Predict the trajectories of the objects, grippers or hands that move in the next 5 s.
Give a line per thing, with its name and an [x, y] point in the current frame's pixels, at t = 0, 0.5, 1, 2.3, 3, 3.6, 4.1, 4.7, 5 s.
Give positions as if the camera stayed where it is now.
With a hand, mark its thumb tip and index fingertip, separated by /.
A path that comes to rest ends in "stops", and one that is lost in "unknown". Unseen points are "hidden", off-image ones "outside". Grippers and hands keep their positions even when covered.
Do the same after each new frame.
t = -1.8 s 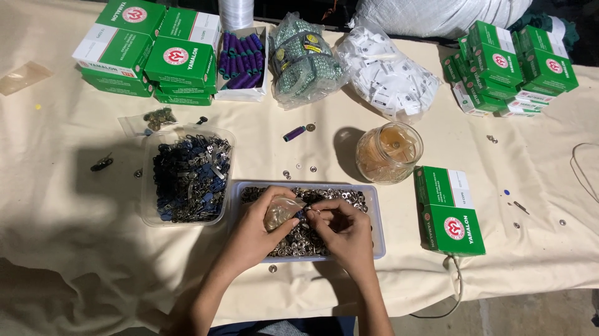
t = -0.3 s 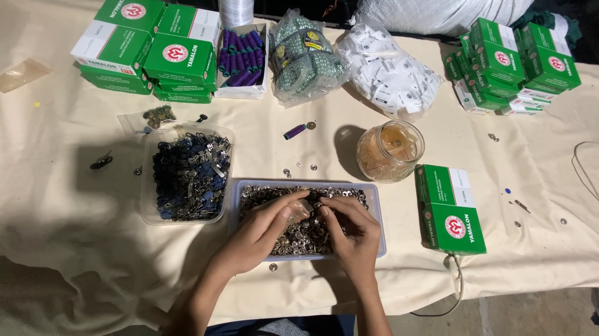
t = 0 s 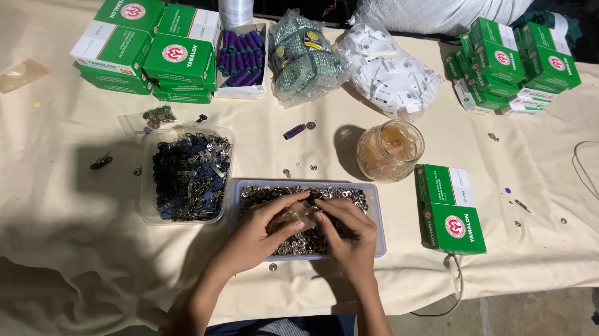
small clear bag of metal snaps: [293, 217] [294, 217] [289, 215] [277, 197] [283, 212] [284, 214] [284, 215] [289, 214] [291, 222]
left hand: [301, 225]/[310, 194] [304, 229]/[308, 201] [297, 217]/[304, 201] [285, 202]/[289, 183] [301, 224]/[299, 191] [301, 223]/[303, 203] [301, 224]/[303, 205] [282, 205]/[307, 195] [306, 230]/[312, 207]
right hand: [317, 215]/[315, 203] [323, 218]/[314, 204] [325, 214]/[320, 203] [293, 236]/[289, 224] [313, 214]/[311, 208] [313, 223]/[307, 213] [310, 226]/[306, 214] [323, 216]/[321, 209] [326, 219]/[327, 213]

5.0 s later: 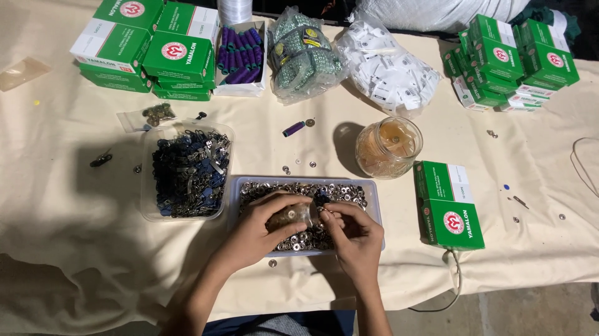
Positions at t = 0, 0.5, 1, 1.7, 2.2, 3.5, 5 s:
small clear bag of metal snaps: [290, 217] [291, 218] [291, 219] [283, 210] [282, 201] [274, 202] [274, 200]
left hand: [304, 225]/[311, 202] [307, 234]/[310, 200] [307, 234]/[306, 200] [301, 220]/[297, 207] [297, 211]/[292, 184] [287, 201]/[290, 194] [286, 201]/[282, 189]
right hand: [324, 214]/[325, 208] [319, 219]/[323, 207] [319, 221]/[317, 200] [297, 245]/[302, 229] [303, 243]/[294, 240] [309, 216]/[299, 206] [294, 220]/[291, 215]

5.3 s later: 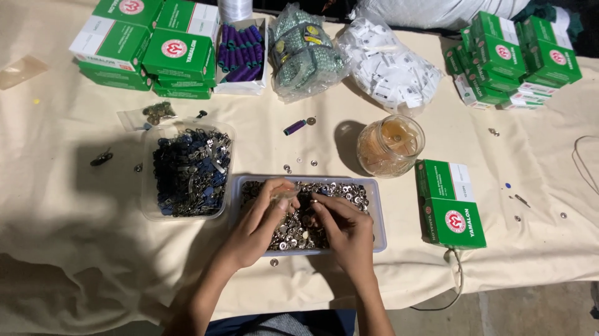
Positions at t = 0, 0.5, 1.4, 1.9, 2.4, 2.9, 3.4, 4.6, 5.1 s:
small clear bag of metal snaps: [282, 198] [292, 216] [294, 218] [295, 217] [283, 211] [290, 218] [290, 215] [277, 195] [280, 211]
left hand: [283, 201]/[294, 188] [307, 226]/[309, 196] [308, 226]/[313, 204] [306, 222]/[312, 202] [273, 194]/[291, 194] [300, 224]/[304, 204] [303, 220]/[308, 209] [276, 198]/[289, 181] [301, 220]/[305, 194]
right hand: [315, 205]/[312, 195] [321, 212]/[318, 197] [326, 215]/[319, 195] [317, 216]/[316, 209] [318, 213]/[312, 207] [309, 221]/[314, 217] [309, 217]/[307, 210] stops

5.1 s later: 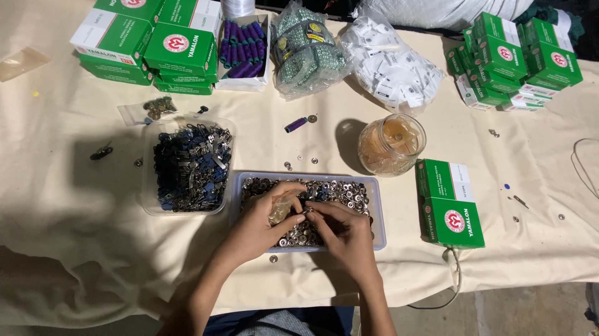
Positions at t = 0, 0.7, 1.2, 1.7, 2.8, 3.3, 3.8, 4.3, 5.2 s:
small clear bag of metal snaps: [281, 208] [279, 209] [278, 209] [278, 210] [290, 219] [281, 196] [281, 201] [293, 208] [297, 216]
left hand: [302, 217]/[307, 191] [297, 213]/[302, 193] [301, 216]/[302, 193] [301, 215]/[302, 195] [292, 229]/[300, 214] [305, 204]/[306, 188] [308, 208]/[303, 190] [313, 214]/[314, 203] [311, 231]/[309, 204]
right hand: [310, 216]/[305, 204] [307, 215]/[302, 198] [304, 222]/[304, 206] [305, 221]/[304, 206] [307, 230]/[304, 228] [320, 200]/[319, 199] [315, 208]/[315, 204] [333, 205]/[331, 203] [324, 226]/[318, 219]

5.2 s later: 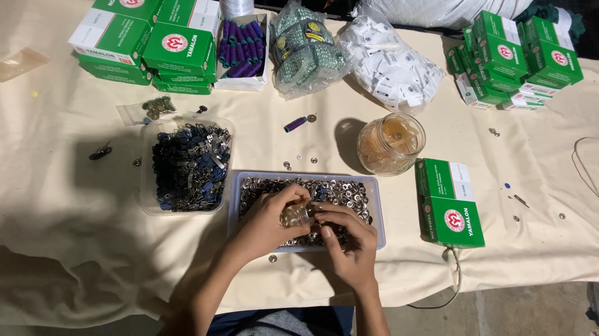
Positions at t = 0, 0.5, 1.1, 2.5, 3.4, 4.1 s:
small clear bag of metal snaps: [297, 215] [296, 213] [286, 196] [304, 191] [271, 120] [242, 86]
left hand: [310, 231]/[308, 203] [309, 227]/[302, 203] [296, 204]/[284, 187] [300, 183]/[308, 173] [291, 181]/[291, 190] [291, 178]/[288, 194]
right hand: [324, 225]/[317, 218] [321, 228]/[314, 208] [323, 206]/[318, 199] [322, 184]/[320, 180] [289, 114]/[286, 114] [255, 75]/[250, 70]

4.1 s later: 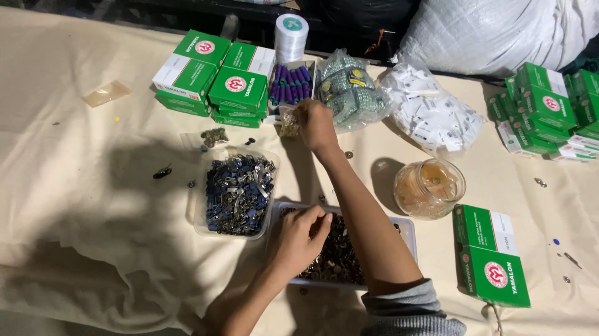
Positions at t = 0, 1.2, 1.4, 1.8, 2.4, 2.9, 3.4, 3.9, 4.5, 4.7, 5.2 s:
empty brownish plastic pouch: hidden hidden [442, 170] [460, 181] [363, 208] [367, 230] [378, 241] [370, 243] [362, 250] [341, 248] [343, 230]
left hand: [329, 212]/[325, 227] [355, 217]/[353, 212] [345, 207]/[345, 208] [341, 204]/[342, 206] [347, 214]/[348, 209] [350, 220]/[351, 224] [355, 233]/[339, 246] [351, 230]/[359, 236] [363, 252]/[362, 236] [360, 235]/[360, 245] [349, 230]/[361, 221]
right hand: [301, 112]/[297, 107] [428, 182]/[438, 177] [437, 173]/[443, 165] [453, 172]/[457, 169] [376, 215]/[386, 210] [398, 236]/[391, 250] [369, 245]/[364, 227] [371, 236]/[377, 246] [357, 239]/[367, 238] [356, 237]/[363, 233] [353, 237]/[366, 219]

